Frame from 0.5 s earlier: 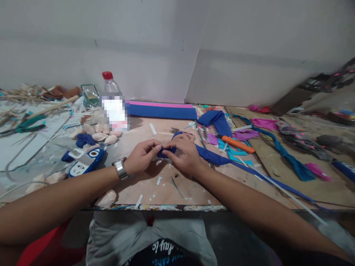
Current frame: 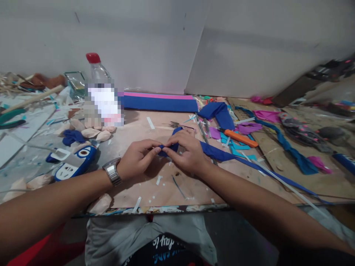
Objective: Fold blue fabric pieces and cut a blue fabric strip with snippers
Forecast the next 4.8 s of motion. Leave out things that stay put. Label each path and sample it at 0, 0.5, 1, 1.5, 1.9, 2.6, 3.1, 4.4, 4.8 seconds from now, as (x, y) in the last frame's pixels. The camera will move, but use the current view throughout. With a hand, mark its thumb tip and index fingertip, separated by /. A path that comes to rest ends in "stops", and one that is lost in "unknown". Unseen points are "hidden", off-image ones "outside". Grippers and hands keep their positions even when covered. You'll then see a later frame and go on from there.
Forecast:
right hand: (163, 147)/(166, 148) (164, 147)/(163, 146) (162, 150)/(165, 148) (162, 149)/(163, 148) (164, 147)/(161, 145) (168, 143)/(168, 141) (170, 142)/(170, 141) (162, 149)/(165, 148) (161, 150)/(165, 147)

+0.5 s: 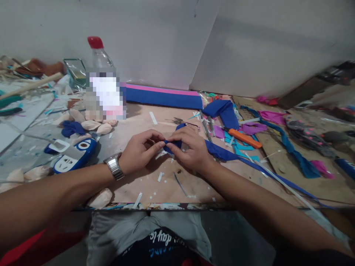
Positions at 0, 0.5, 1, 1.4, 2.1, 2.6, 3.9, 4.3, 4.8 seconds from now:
right hand: (168, 144)/(167, 142) (165, 146)/(168, 144) (165, 146)/(166, 144) (168, 144)/(165, 142) (172, 139)/(172, 137) (175, 139)/(175, 137) (166, 146)/(168, 144) stops

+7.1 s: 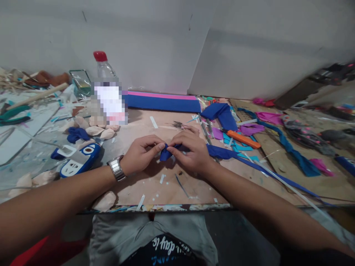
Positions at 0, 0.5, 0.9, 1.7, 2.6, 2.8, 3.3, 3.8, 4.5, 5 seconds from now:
blue fabric piece: (168, 152) (167, 153) (169, 153) (171, 149) (171, 140) (171, 139) (170, 141) (169, 150) (169, 150) (172, 149)
left hand: (166, 144)/(167, 150) (167, 146)/(168, 150) (168, 151)/(167, 148) (169, 149)/(169, 150) (165, 143)/(160, 145) (165, 144)/(159, 144) (164, 142)/(161, 135) (166, 149)/(161, 145) (167, 146)/(162, 144) (166, 146)/(168, 142)
right hand: (167, 147)/(171, 148) (168, 147)/(167, 148) (169, 146)/(168, 148) (169, 148)/(164, 147) (173, 140)/(171, 138) (174, 139)/(173, 137) (173, 140)/(170, 138) (168, 146)/(164, 144) (165, 149)/(162, 146) (166, 146)/(169, 144)

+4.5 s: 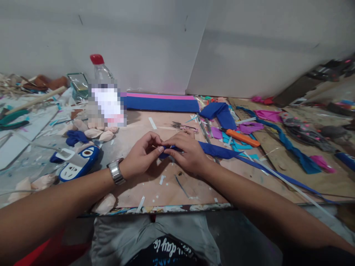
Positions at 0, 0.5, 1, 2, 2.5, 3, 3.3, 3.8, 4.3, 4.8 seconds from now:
blue fabric piece: (168, 151) (171, 149) (170, 151) (171, 151) (171, 150) (169, 150) (169, 150) (170, 149) (170, 149) (169, 142)
left hand: (165, 147)/(160, 145) (165, 147)/(166, 142) (166, 148)/(166, 146) (166, 148)/(165, 144) (164, 148)/(167, 136) (163, 151)/(170, 134) (164, 148)/(167, 133) (163, 145)/(166, 136) (163, 144)/(165, 135) (163, 140)/(159, 146)
right hand: (164, 150)/(161, 146) (164, 147)/(168, 144) (165, 147)/(169, 145) (167, 146)/(168, 145) (166, 148)/(165, 146) (164, 149)/(162, 145) (166, 148)/(165, 146) (165, 149)/(165, 144) (166, 148)/(163, 144) (171, 143)/(171, 140)

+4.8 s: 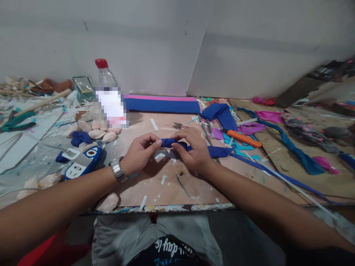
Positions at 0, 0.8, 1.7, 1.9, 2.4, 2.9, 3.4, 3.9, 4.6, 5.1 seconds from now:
blue fabric piece: (171, 143) (174, 149) (173, 150) (169, 151) (170, 153) (170, 152) (170, 151) (168, 153) (168, 156) (168, 156)
left hand: (164, 140)/(160, 146) (167, 149)/(165, 144) (164, 149)/(166, 146) (164, 147)/(165, 145) (166, 149)/(165, 146) (163, 150)/(165, 147) (163, 146)/(165, 145) (164, 147)/(163, 145) (161, 145)/(162, 145) (161, 149)/(164, 147)
right hand: (173, 143)/(172, 140) (167, 149)/(167, 147) (165, 151)/(170, 148) (169, 147)/(168, 148) (168, 148)/(168, 148) (169, 148)/(169, 148) (169, 147)/(170, 148) (167, 149)/(166, 148) (167, 149)/(166, 148) (169, 150)/(170, 151)

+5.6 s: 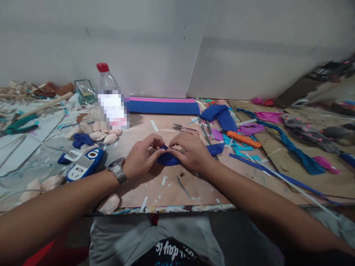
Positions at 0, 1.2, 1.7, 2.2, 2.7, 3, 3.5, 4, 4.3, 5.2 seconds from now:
blue fabric piece: (169, 157) (171, 149) (171, 157) (171, 160) (167, 159) (167, 161) (167, 159) (169, 160) (170, 161) (172, 158)
left hand: (165, 149)/(163, 145) (160, 136)/(157, 145) (166, 150)/(167, 145) (169, 155)/(170, 148) (166, 150)/(166, 145) (165, 152)/(171, 148) (163, 150)/(166, 146) (163, 148)/(165, 146) (163, 149)/(166, 147) (164, 151)/(165, 134)
right hand: (167, 149)/(169, 148) (175, 140)/(174, 137) (169, 149)/(169, 145) (168, 154)/(173, 151) (165, 158)/(169, 150) (167, 155)/(168, 152) (169, 152)/(168, 152) (169, 150)/(169, 151) (168, 149)/(170, 151) (167, 149)/(172, 150)

